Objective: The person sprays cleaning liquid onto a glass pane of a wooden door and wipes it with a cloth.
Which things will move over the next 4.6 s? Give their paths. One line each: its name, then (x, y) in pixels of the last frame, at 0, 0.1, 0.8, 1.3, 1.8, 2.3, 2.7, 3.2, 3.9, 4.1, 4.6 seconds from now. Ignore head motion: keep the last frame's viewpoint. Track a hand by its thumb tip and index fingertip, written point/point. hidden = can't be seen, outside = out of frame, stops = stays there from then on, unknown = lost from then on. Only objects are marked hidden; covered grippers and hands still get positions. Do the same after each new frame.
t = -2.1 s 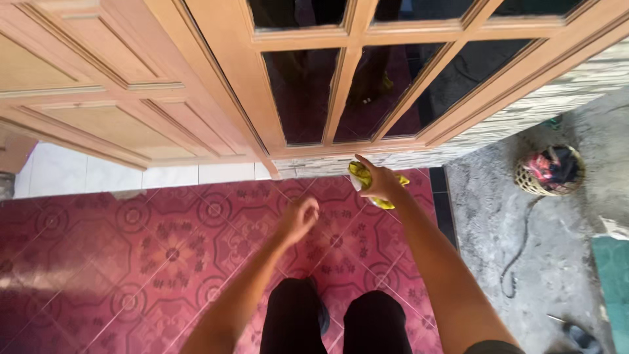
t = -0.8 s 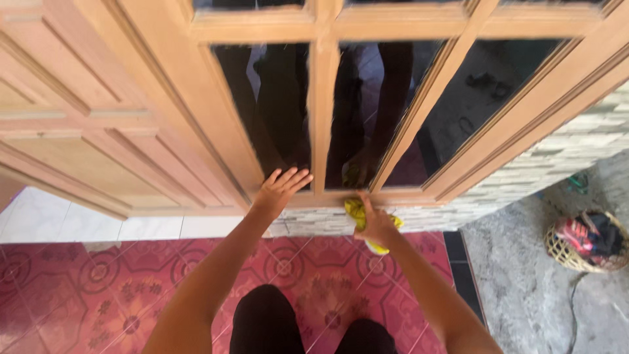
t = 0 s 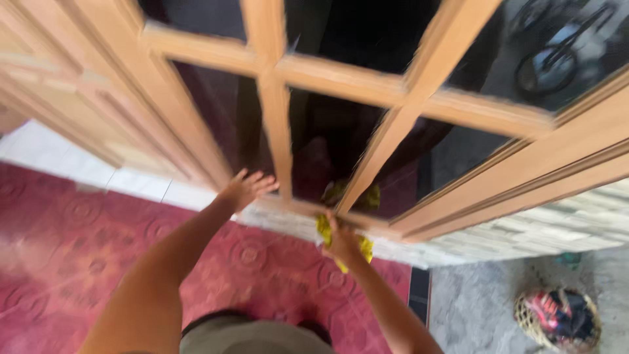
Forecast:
yellow cloth: (339, 236) (336, 239) (315, 237) (250, 225) (242, 216) (248, 223) (264, 212) (252, 157) (239, 120) (217, 134) (218, 111)
spray bottle with white trigger head: (340, 264) (339, 269) (315, 273) (240, 220) (230, 205) (232, 216) (222, 199) (212, 165) (208, 159) stops
left hand: (255, 195)/(277, 186) (265, 184)/(286, 182) (259, 206)/(278, 184) (243, 250)/(244, 206) (241, 220)/(239, 193) (247, 233)/(240, 206) (236, 211)/(230, 190) (225, 177)/(223, 159) (214, 162)/(222, 149) (212, 165)/(222, 149) (210, 162)/(220, 145)
right hand: (321, 248)/(326, 208) (322, 252)/(332, 208) (302, 251)/(329, 210) (228, 227)/(256, 200) (237, 210)/(247, 191) (246, 210)/(248, 204) (269, 198)/(271, 195) (250, 163)/(247, 148) (238, 125)/(226, 113) (218, 134)/(199, 119) (221, 116)/(205, 103)

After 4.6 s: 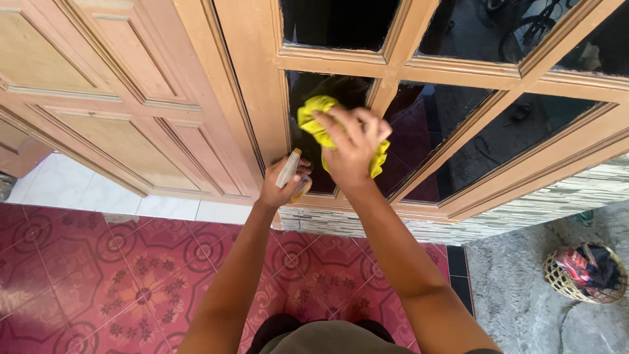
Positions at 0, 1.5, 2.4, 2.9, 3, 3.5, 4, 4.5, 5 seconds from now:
yellow cloth: (326, 124) (329, 141) (340, 133) (329, 151) (329, 141) (335, 140) (336, 148) (319, 158) (331, 179)
spray bottle with white trigger head: (292, 174) (292, 176) (292, 175) (287, 178) (289, 180) (287, 177) (288, 178) (288, 180) (288, 192)
left hand: (299, 175)/(301, 158) (301, 177)/(303, 161) (300, 175)/(304, 163) (295, 178)/(298, 167) (296, 180)/(298, 169) (295, 178)/(298, 167) (296, 179)/(299, 168) (296, 179)/(300, 166) (294, 189)/(298, 170)
right hand: (325, 128)/(318, 118) (327, 145)/(317, 137) (339, 134)/(334, 124) (328, 153)/(318, 143) (324, 141)/(317, 132) (333, 144)/(325, 136) (330, 147)/(324, 143) (312, 159)/(302, 153) (331, 178)/(332, 168)

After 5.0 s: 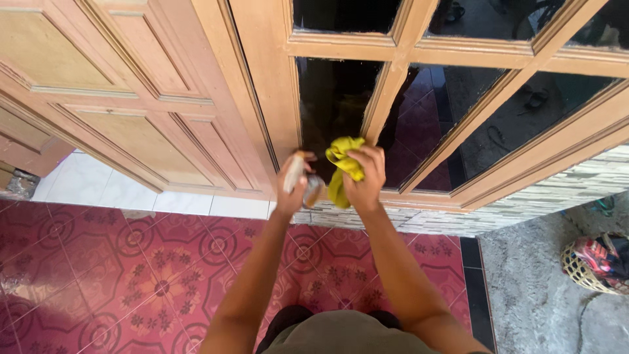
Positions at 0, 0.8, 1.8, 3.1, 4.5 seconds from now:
yellow cloth: (344, 165) (307, 167) (303, 171) (330, 166) (335, 151)
spray bottle with white trigger head: (301, 179) (313, 197) (340, 179) (379, 189) (372, 183)
left hand: (307, 176)/(310, 157) (312, 198)/(319, 180) (323, 190)/(307, 169) (332, 179)/(344, 173) (336, 166)/(345, 158)
right hand: (344, 165)/(345, 154) (325, 224)/(330, 183) (334, 190)/(339, 166) (367, 178)/(366, 176) (364, 178)/(365, 173)

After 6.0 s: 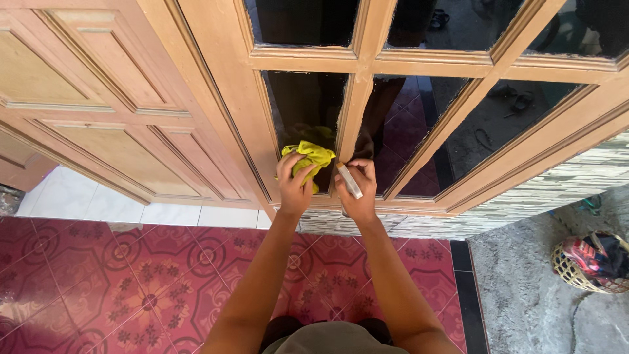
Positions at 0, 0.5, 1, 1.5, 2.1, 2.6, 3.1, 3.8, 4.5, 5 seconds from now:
yellow cloth: (311, 157) (315, 111) (319, 120) (313, 123) (314, 124) (312, 124) (312, 124) (313, 125) (323, 135) (325, 126)
left hand: (309, 175)/(314, 164) (317, 133)/(324, 119) (316, 142)/(327, 129) (310, 146)/(320, 131) (311, 146)/(320, 133) (309, 145)/(318, 133) (311, 147)/(319, 131) (310, 147)/(319, 134) (324, 152)/(331, 142) (319, 149)/(330, 135)

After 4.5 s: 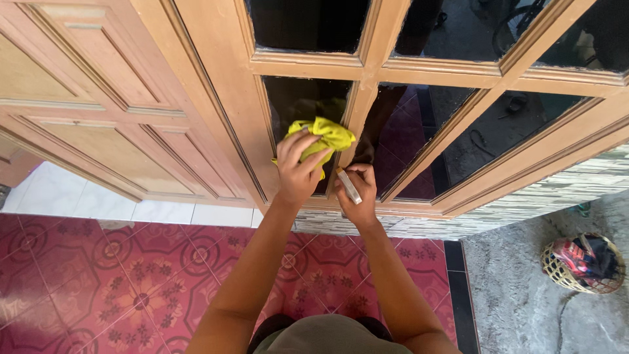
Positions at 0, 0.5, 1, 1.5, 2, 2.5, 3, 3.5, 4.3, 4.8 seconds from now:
yellow cloth: (320, 139) (323, 131) (311, 127) (323, 133) (318, 145) (317, 158) (325, 137) (331, 122) (337, 146) (338, 117)
left hand: (321, 156)/(329, 147) (316, 153)/(327, 140) (307, 151)/(316, 138) (325, 151)/(331, 143) (322, 158)/(325, 152) (316, 172)/(322, 165) (326, 153)/(330, 146) (329, 143)/(335, 134) (332, 159)/(343, 152) (331, 138)/(339, 129)

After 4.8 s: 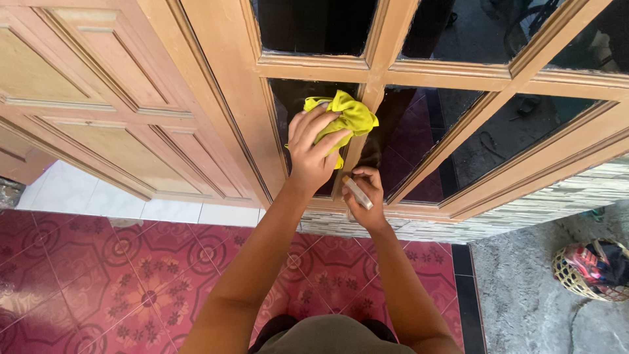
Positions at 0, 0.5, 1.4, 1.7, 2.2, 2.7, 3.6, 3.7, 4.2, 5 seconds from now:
yellow cloth: (343, 118) (321, 149) (307, 109) (303, 146) (312, 137) (317, 141) (308, 162) (311, 156) (310, 156) (318, 132)
left hand: (335, 139)/(344, 130) (319, 163)/(326, 156) (310, 134)/(315, 119) (305, 160)/(310, 150) (312, 151)/(322, 142) (317, 159)/(324, 150) (311, 174)/(315, 165) (311, 171)/(316, 162) (314, 169)/(317, 160) (319, 151)/(326, 139)

